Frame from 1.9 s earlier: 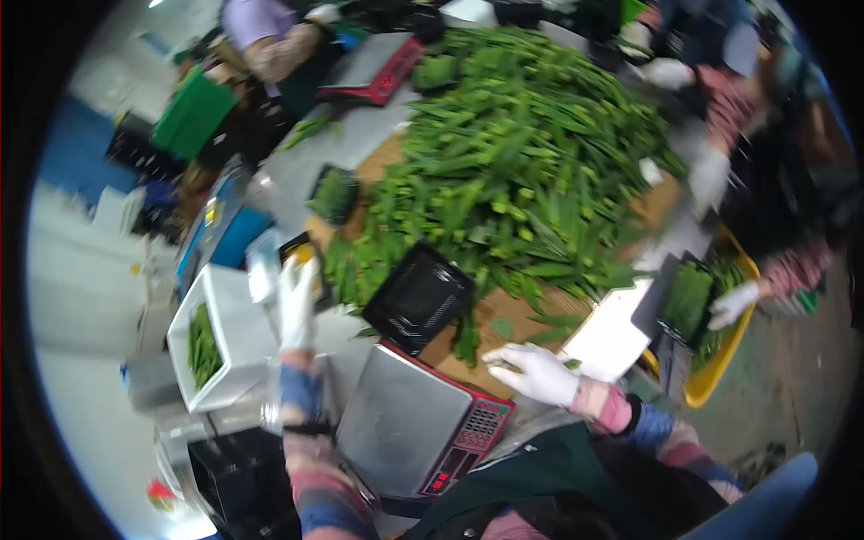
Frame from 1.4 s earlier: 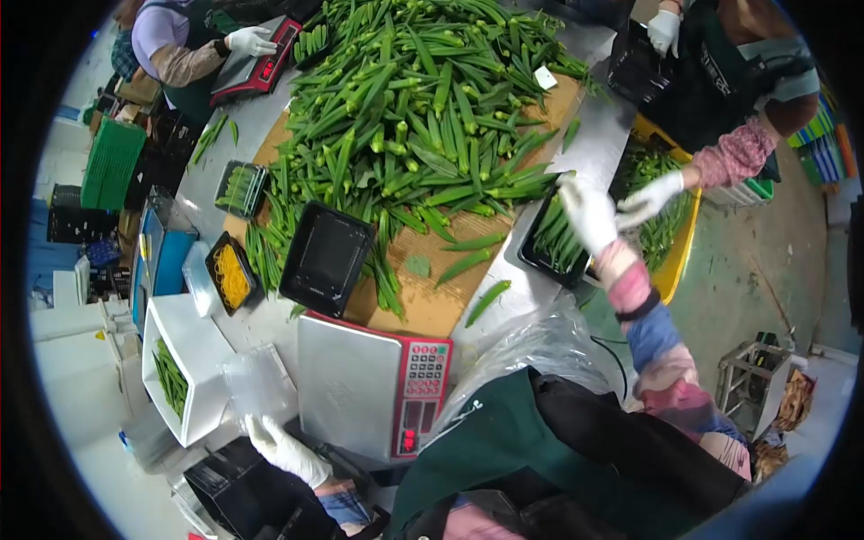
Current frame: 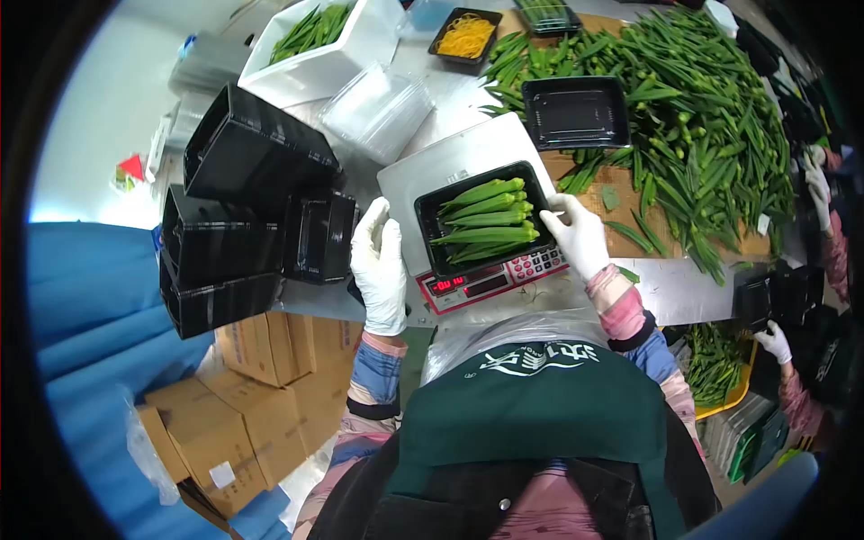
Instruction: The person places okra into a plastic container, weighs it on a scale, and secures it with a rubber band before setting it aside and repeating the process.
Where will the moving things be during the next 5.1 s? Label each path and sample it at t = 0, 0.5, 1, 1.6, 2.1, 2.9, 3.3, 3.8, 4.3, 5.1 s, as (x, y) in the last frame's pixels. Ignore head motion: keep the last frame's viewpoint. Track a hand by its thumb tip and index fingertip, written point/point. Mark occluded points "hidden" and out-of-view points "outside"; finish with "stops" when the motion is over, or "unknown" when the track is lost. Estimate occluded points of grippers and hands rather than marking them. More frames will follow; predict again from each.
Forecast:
single okra pod: hidden hidden hidden (467, 214) (477, 214) (492, 226) (492, 226) hidden hidden hidden
left hand: (393, 227)/(382, 205) (429, 231)/(422, 218) (467, 241)/(464, 219) (452, 244)/(455, 234) (455, 241)/(448, 228) (467, 241)/(466, 222) (466, 236)/(466, 219) (413, 201)/(409, 183) (473, 246)/(482, 218) (488, 269)/(472, 210)
right hand: (542, 214)/(550, 205) (510, 235)/(500, 197) (511, 204)/(514, 185) (512, 209)/(514, 185) (506, 228)/(500, 187) (515, 228)/(503, 216) (514, 229)/(503, 220) (704, 340)/(710, 329) (534, 221)/(531, 195) (515, 243)/(511, 236)

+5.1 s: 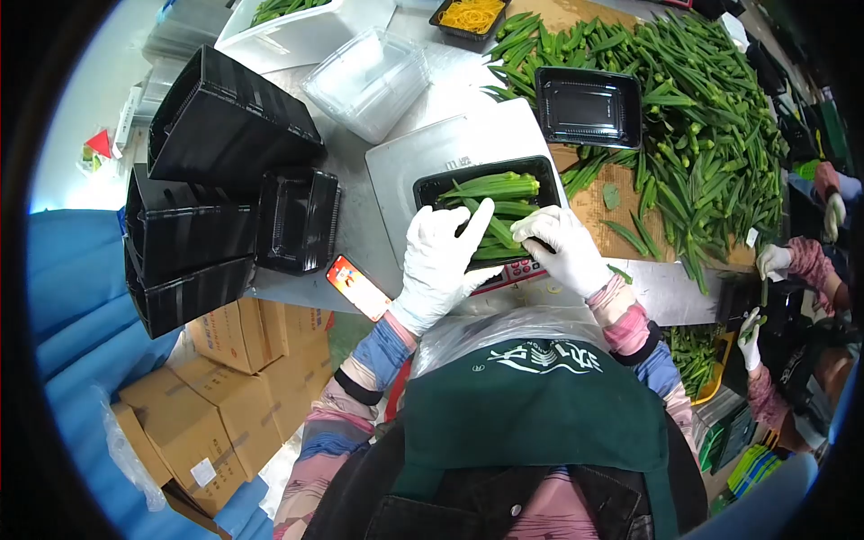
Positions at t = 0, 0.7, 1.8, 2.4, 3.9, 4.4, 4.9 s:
black plastic tray of okra: (489, 211) (489, 211) (489, 211) (489, 211) (489, 211) (489, 211) (505, 194)
left hand: (493, 271)/(483, 207) (479, 259)/(487, 190) (473, 244)/(487, 205) (508, 261)/(500, 191) (489, 231)/(498, 197) (495, 240)/(485, 227) (347, 108)/(339, 97)
right hand: (524, 245)/(521, 238) (520, 228)/(516, 203) (538, 246)/(528, 234) (560, 197)/(554, 179) (554, 216)/(556, 197) (549, 180)/(543, 166) (529, 218)/(530, 207)

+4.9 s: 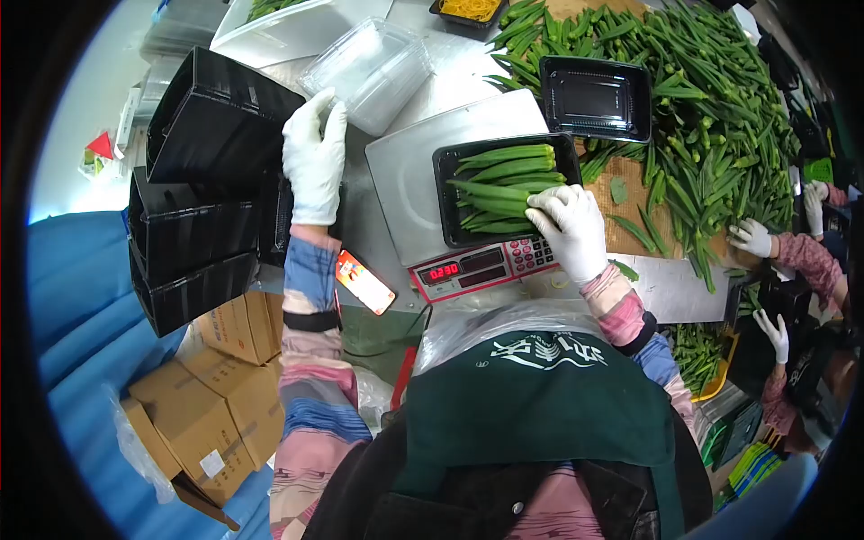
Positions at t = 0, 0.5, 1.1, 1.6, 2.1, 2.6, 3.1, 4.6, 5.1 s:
left hand: (341, 105)/(333, 94) (362, 84)/(354, 86) (366, 80)/(358, 83) (371, 85)/(371, 78) (377, 79)/(374, 78) (373, 77)/(373, 79) (376, 78)/(366, 80) stops
right hand: (531, 216)/(533, 204) (586, 209)/(584, 193) (596, 215)/(595, 201) (602, 218)/(601, 205) stops

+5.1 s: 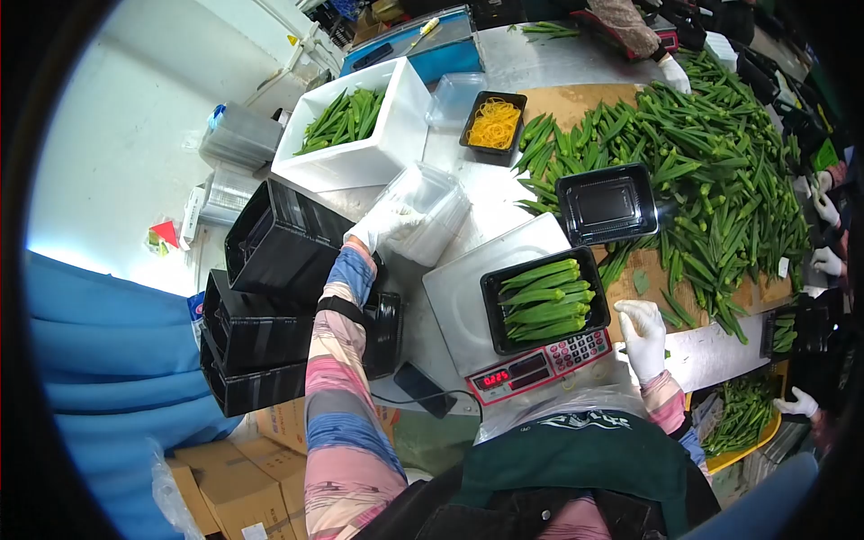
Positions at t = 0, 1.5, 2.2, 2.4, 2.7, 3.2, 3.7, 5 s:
black plastic tray of okra: (544, 300) (544, 300) (543, 299) (544, 299) (543, 301) (542, 302) (535, 307) (489, 296)
clear plastic lid: hidden (568, 341) (543, 297) (544, 297) (543, 300) (542, 301) (535, 306) (484, 297)
left hand: (422, 218)/(419, 223) (538, 311)/(538, 301) (490, 281)/(486, 259) (491, 279)/(490, 260) (482, 292)/(469, 271) (493, 354)/(495, 337) (466, 322)/(470, 312) (475, 351)/(478, 337)

